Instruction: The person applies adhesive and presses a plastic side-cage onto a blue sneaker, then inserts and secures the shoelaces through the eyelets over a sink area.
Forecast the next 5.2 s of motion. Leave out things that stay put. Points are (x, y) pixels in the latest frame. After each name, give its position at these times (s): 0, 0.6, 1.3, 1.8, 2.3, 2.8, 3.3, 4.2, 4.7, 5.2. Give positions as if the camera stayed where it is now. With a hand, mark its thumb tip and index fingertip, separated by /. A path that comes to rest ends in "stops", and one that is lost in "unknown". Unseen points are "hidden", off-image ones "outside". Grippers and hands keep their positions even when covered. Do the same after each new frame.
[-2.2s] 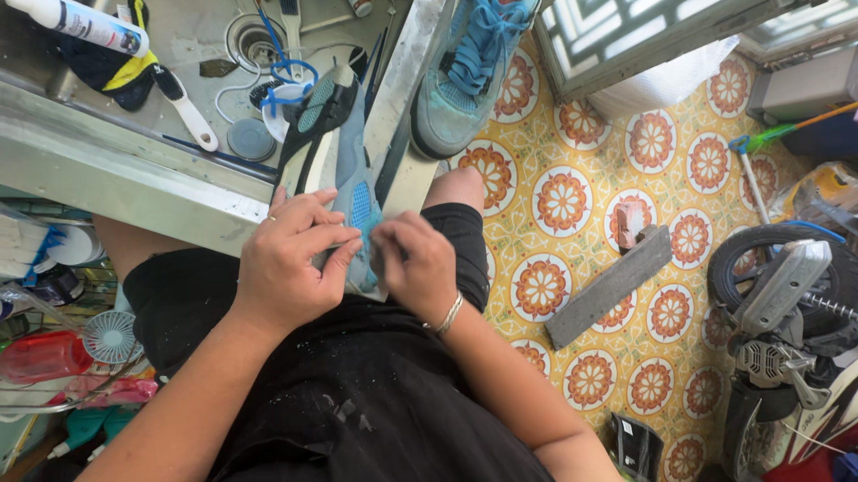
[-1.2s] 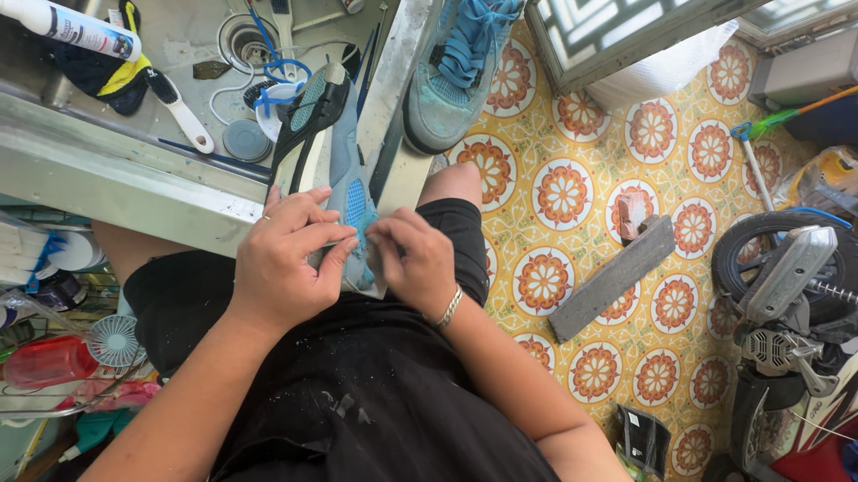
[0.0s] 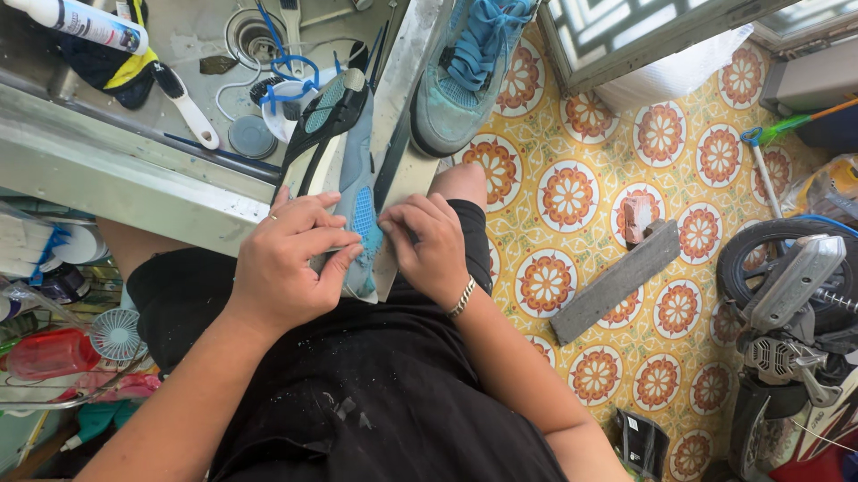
unlaced blue sneaker with black and white sole: (338, 169) (457, 236) (351, 191) (322, 177) (326, 171) (330, 169) (324, 167) (327, 163) (327, 167) (329, 161)
left hand: (354, 248)/(353, 241) (463, 289)/(457, 281) (366, 255)/(361, 249) (346, 250)/(341, 245) (343, 248)/(341, 243) (323, 232)/(317, 240) (326, 238)/(317, 242) (323, 235)/(313, 241) (339, 241)/(314, 242) (325, 240)/(315, 240)
right hand: (385, 221)/(389, 219) (478, 285)/(482, 285) (387, 243)/(391, 241) (373, 226)/(376, 225) (370, 230)/(372, 227) (359, 252)/(353, 249) (356, 236)/(351, 233) (352, 242)/(347, 239) (355, 245)/(345, 239) (357, 228)/(346, 223)

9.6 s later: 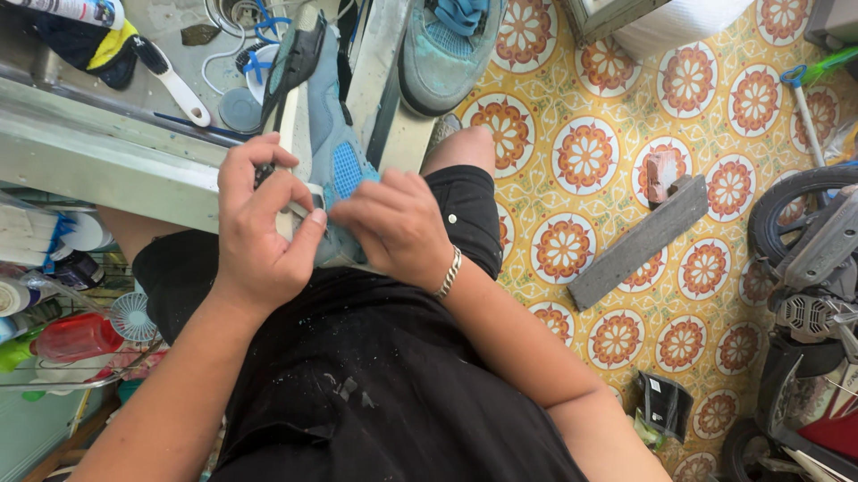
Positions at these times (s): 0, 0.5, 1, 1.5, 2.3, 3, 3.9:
unlaced blue sneaker with black and white sole: (319, 134) (317, 136) (312, 137) (309, 138) (306, 142) stops
right hand: (349, 224)/(337, 216) (349, 239)/(339, 235) (350, 222)/(336, 216) (349, 239)/(337, 234) (348, 229)/(331, 224) stops

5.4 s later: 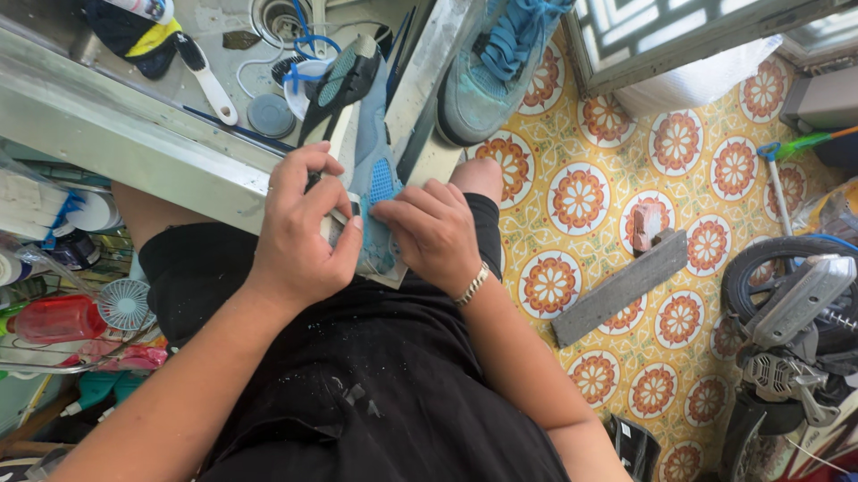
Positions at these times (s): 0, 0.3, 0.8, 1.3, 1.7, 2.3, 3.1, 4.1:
right hand: (388, 223)/(376, 214) (395, 231)/(382, 219) (391, 233)/(377, 222) (388, 238)/(376, 231) (386, 231)/(376, 224) (397, 236)/(377, 228) (392, 233)/(375, 223) (380, 221)/(370, 215)

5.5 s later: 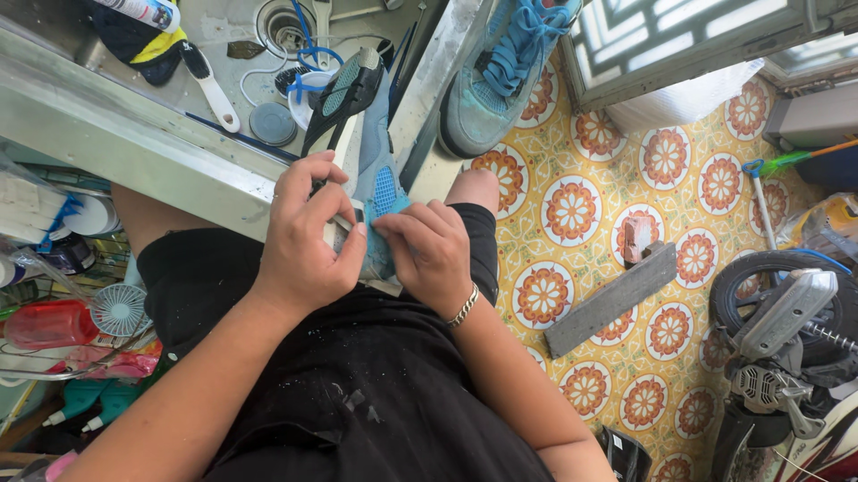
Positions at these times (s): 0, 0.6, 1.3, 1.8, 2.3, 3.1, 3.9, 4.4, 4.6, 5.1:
right hand: (387, 226)/(379, 219) (388, 226)/(380, 220) (388, 222)/(380, 215) (399, 230)/(393, 224) (392, 233)/(392, 228) (392, 233)/(387, 226) (393, 235)/(388, 233) (387, 241)/(381, 236) stops

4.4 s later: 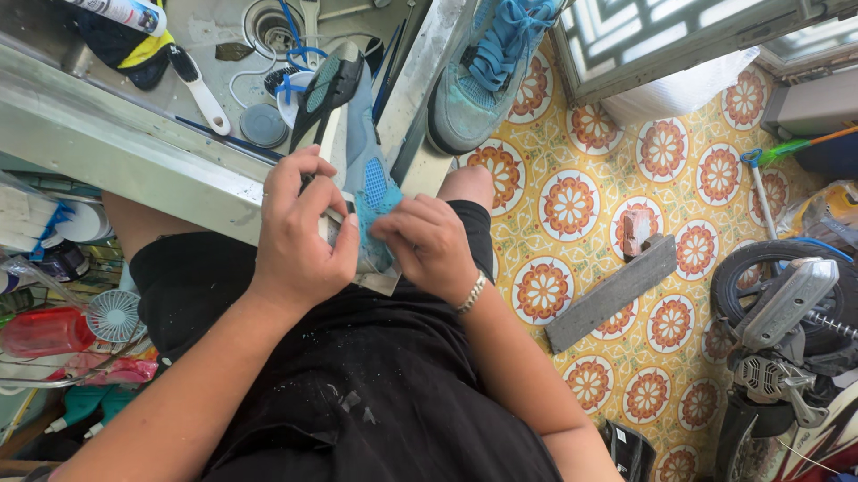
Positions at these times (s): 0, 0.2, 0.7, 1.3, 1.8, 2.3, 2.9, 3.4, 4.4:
right hand: (381, 238)/(374, 233) (384, 243)/(377, 240) (381, 242)/(374, 240) (385, 247)/(374, 244) (392, 243)/(375, 232) (389, 248)/(379, 243) (388, 245)/(379, 240) (387, 242)/(379, 237) (395, 249)/(386, 244)

